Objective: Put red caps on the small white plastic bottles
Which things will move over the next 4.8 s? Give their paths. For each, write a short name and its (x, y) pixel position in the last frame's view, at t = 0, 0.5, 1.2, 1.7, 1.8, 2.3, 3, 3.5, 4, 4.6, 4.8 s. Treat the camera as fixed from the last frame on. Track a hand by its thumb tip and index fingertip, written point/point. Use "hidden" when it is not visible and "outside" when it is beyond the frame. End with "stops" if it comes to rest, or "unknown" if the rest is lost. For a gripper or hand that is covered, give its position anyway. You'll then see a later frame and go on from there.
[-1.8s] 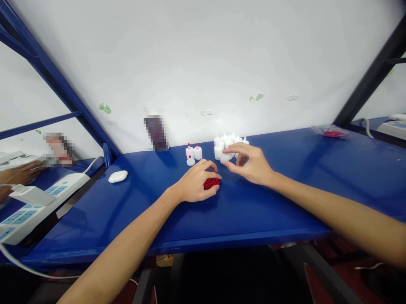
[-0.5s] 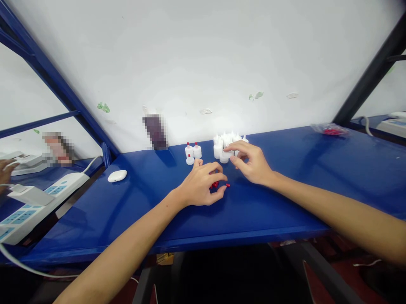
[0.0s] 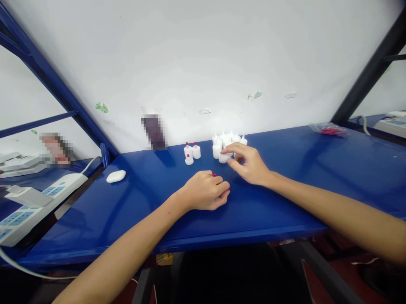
white nozzle lid: (225, 156) (225, 159) (218, 170) (217, 169) (217, 168) (217, 168) (186, 155) (181, 153) stops
small red cap: (223, 175) (220, 165) (212, 157) (213, 157) (214, 158) (215, 158) hidden hidden hidden hidden hidden
left hand: (228, 191)/(222, 191) (219, 167)/(219, 168) (212, 157)/(213, 161) (215, 157)/(214, 163) (215, 157)/(214, 164) (222, 174)/(220, 147) (186, 153)/(190, 157) (183, 154)/(183, 161) (179, 151)/(182, 155) (183, 154)/(183, 159) (184, 153)/(183, 159)
right hand: (230, 160)/(222, 156) (228, 160)/(221, 157) (224, 168)/(218, 169) (224, 168)/(221, 171) (223, 169)/(219, 169) (221, 168)/(213, 157) (224, 164)/(216, 156) (226, 163)/(219, 160) stops

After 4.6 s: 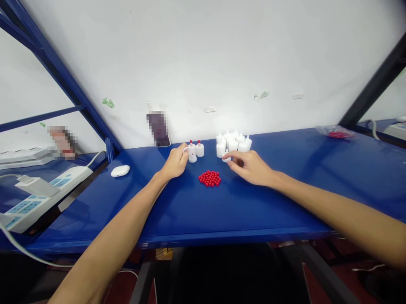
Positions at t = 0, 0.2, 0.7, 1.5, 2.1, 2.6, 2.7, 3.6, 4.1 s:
small red cap: hidden hidden hidden hidden hidden hidden hidden (220, 200) (228, 197)
left hand: (187, 151)/(186, 156) (187, 150)/(186, 157) (192, 153)/(193, 145) (191, 150)/(195, 144) (210, 169)/(218, 165) (220, 183)/(225, 176) (223, 186)/(227, 177) (220, 187)/(222, 189) (228, 199)/(225, 199)
right hand: (230, 163)/(223, 161) (229, 163)/(223, 161) (229, 164)/(223, 164) (232, 160)/(226, 153) (231, 160)/(223, 151) (233, 157)/(224, 151) (233, 156)/(224, 150) (232, 158)/(226, 154) (229, 157)/(226, 156)

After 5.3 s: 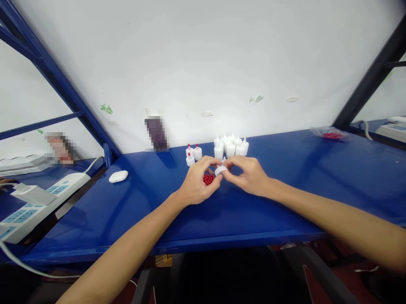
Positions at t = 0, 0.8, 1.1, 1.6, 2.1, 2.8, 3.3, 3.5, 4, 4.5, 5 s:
white nozzle lid: (221, 170) (180, 157) (175, 157) (173, 156) (178, 155) (179, 155) (181, 154) (178, 152) (182, 152) (186, 153) (190, 153)
small red cap: hidden hidden hidden hidden hidden hidden hidden hidden (172, 151) (175, 155) (180, 153)
left hand: (222, 177)/(224, 166) (185, 146)/(181, 163) (184, 149)/(176, 163) (181, 152)/(177, 161) (188, 148)/(187, 155) (177, 144)/(177, 160) (180, 145)/(184, 156) (178, 143)/(181, 150) (164, 143)/(168, 158) (172, 145)/(171, 160) (194, 154)/(193, 147)
right hand: (222, 171)/(224, 172) (223, 172)/(217, 174) (222, 174)/(218, 177) (222, 176)/(218, 179) (222, 176)/(218, 179) (222, 177)/(219, 180) (222, 177)/(219, 180) (223, 177)/(219, 180) (222, 177)/(220, 181) (222, 177)/(219, 181) (223, 173)/(220, 175)

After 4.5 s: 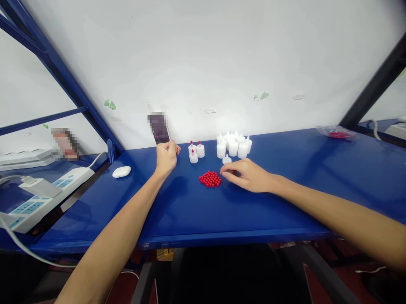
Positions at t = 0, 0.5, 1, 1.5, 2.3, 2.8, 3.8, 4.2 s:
small red cap: (178, 152) (182, 150) (187, 148) (192, 147) stops
white nozzle lid: (227, 160) (227, 160) (227, 161) (225, 164) (225, 169) (230, 164) (221, 165) (219, 168)
left hand: (174, 141)/(173, 156) (196, 151)/(196, 144) (193, 152)/(195, 151) (210, 166)/(211, 168) (213, 169)/(218, 166) (220, 177)/(223, 176) (216, 170)/(221, 155) (216, 173)/(223, 157)
right hand: (224, 175)/(221, 178) (225, 170)/(222, 172) (230, 164)/(226, 162) (228, 171)/(220, 163) (228, 173)/(218, 167) (231, 169)/(226, 167) (225, 169)/(223, 164) (223, 173)/(223, 168)

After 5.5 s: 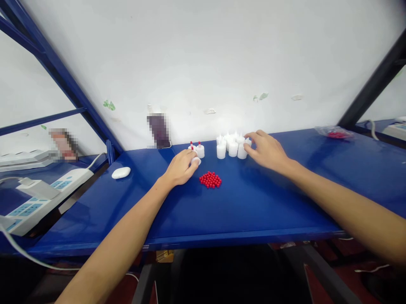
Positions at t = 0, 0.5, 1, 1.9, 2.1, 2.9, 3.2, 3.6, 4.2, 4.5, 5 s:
white nozzle lid: (196, 161) (205, 167) (207, 167) (204, 171) hidden hidden hidden hidden hidden hidden hidden
white nozzle lid: (247, 142) (243, 147) (227, 169) (231, 181) (231, 181) (235, 172) (231, 168) (228, 169) (231, 170) (234, 169) (231, 167)
small red cap: hidden hidden hidden hidden hidden hidden (227, 177) (221, 163) (224, 165) (229, 172) (228, 173)
left hand: (199, 160)/(196, 165) (201, 169)/(202, 159) (198, 171)/(209, 168) (208, 172)/(213, 173) (212, 175)/(216, 175) (223, 186)/(221, 181) (227, 179)/(226, 177) (219, 164)/(221, 163) (222, 167)/(224, 165) (227, 173)/(230, 171) (224, 171)/(226, 163)
right hand: (246, 144)/(244, 138) (239, 147)/(239, 148) (227, 166)/(226, 167) (233, 187)/(221, 185) (233, 187)/(221, 185) (232, 177)/(223, 167) (227, 175)/(226, 166) (224, 176)/(228, 176) (223, 178)/(225, 171) (224, 175)/(224, 173) (221, 181)/(224, 172)

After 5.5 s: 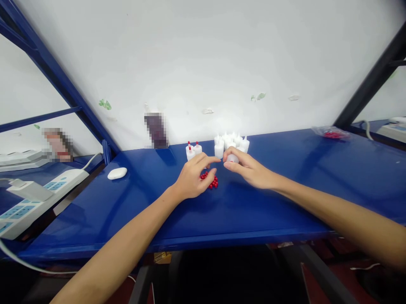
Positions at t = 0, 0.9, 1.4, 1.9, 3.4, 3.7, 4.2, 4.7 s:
white nozzle lid: (232, 159) (206, 161) hidden hidden (205, 160) hidden hidden hidden
small red cap: (216, 166) (205, 156) (204, 156) (204, 156) (204, 156) hidden hidden hidden
white nozzle lid: hidden (243, 148) (228, 159) (228, 162) (241, 163) (231, 168) stops
left hand: (215, 170)/(221, 163) (206, 158)/(207, 151) (221, 184)/(220, 178) (217, 188)/(219, 183) (213, 185)/(217, 185) (218, 173)/(220, 172) (218, 172)/(220, 170) (220, 174)/(226, 171)
right hand: (224, 164)/(225, 164) (242, 149)/(241, 145) (230, 159)/(228, 158) (229, 161)/(230, 160) (230, 161)/(235, 171) (223, 172)/(226, 174) (218, 174)/(222, 174) (221, 173)/(223, 171)

